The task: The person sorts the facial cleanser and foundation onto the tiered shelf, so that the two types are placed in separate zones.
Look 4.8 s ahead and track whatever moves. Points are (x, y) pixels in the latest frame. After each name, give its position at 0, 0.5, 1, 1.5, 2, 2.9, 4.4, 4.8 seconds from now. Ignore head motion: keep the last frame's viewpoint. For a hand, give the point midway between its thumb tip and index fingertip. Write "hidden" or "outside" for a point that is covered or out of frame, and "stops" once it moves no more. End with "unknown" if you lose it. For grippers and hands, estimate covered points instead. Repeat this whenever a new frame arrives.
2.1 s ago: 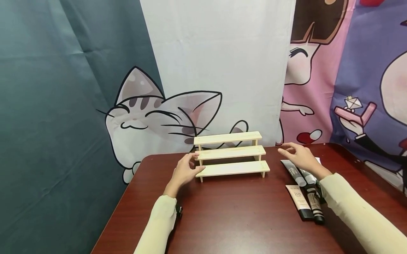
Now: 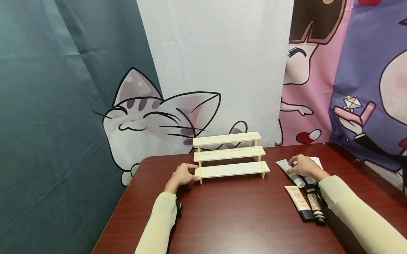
gray cleanser tube: (290, 172) (289, 173) (287, 170) (285, 164) (277, 156) (260, 148) (244, 138) (240, 136)
right hand: (289, 170) (288, 170) (286, 167) (284, 159) (277, 150) (262, 140) (246, 132) (243, 130)

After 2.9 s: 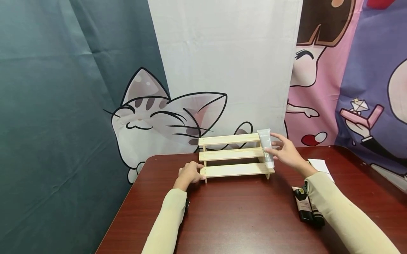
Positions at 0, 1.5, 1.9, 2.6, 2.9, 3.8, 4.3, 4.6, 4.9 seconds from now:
gray cleanser tube: (266, 148) (250, 138) (246, 136) (238, 134) (235, 132) (226, 128) (223, 126) (222, 126) (219, 125)
right hand: (268, 141) (252, 133) (249, 130) (241, 128) (236, 126) (228, 123) (225, 122) (223, 121) (221, 120)

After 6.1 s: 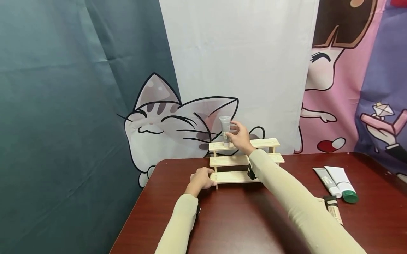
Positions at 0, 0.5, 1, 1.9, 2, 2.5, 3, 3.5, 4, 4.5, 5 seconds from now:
right hand: (227, 126) (227, 127) (228, 128) (235, 127) (236, 127) (244, 128) (249, 130) (263, 134) (284, 142) (306, 151) (318, 161)

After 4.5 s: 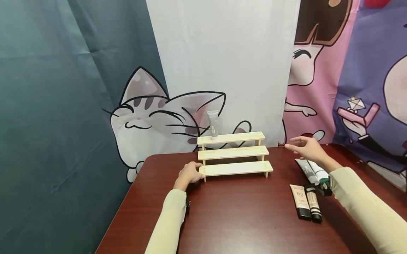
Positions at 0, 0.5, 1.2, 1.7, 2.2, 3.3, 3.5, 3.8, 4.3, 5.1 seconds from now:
gray cleanser tube: (307, 171) (307, 171) (307, 171) (307, 170) (304, 171) (300, 172) (300, 171) (297, 163) (296, 160) (287, 151)
right hand: (289, 144) (299, 152) (304, 159) (304, 163) (304, 166) (297, 167) (297, 166) (296, 158) (294, 154) (287, 145)

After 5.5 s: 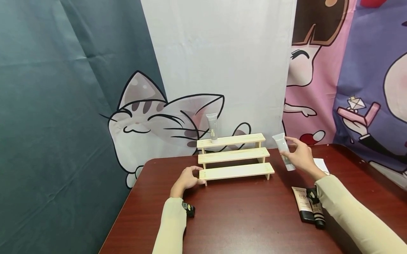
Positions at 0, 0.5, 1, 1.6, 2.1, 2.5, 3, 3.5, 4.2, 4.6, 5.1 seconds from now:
gray cleanser tube: (284, 151) (279, 150) (273, 148) (268, 145) (261, 142) (258, 139) (252, 135) (247, 134) (239, 131) (236, 129) (232, 127)
right hand: (284, 144) (280, 144) (274, 141) (271, 139) (264, 135) (260, 133) (255, 129) (250, 128) (242, 124) (239, 122) (234, 121)

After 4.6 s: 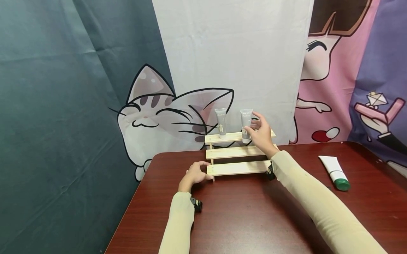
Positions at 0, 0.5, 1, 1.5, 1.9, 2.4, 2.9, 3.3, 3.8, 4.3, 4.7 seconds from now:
gray cleanser tube: (246, 126) (241, 123) (239, 122) stops
right hand: (249, 119) (244, 117) (242, 116) (241, 115) (241, 115) (241, 117) (246, 120) (253, 125) (257, 130) (261, 135) (268, 138)

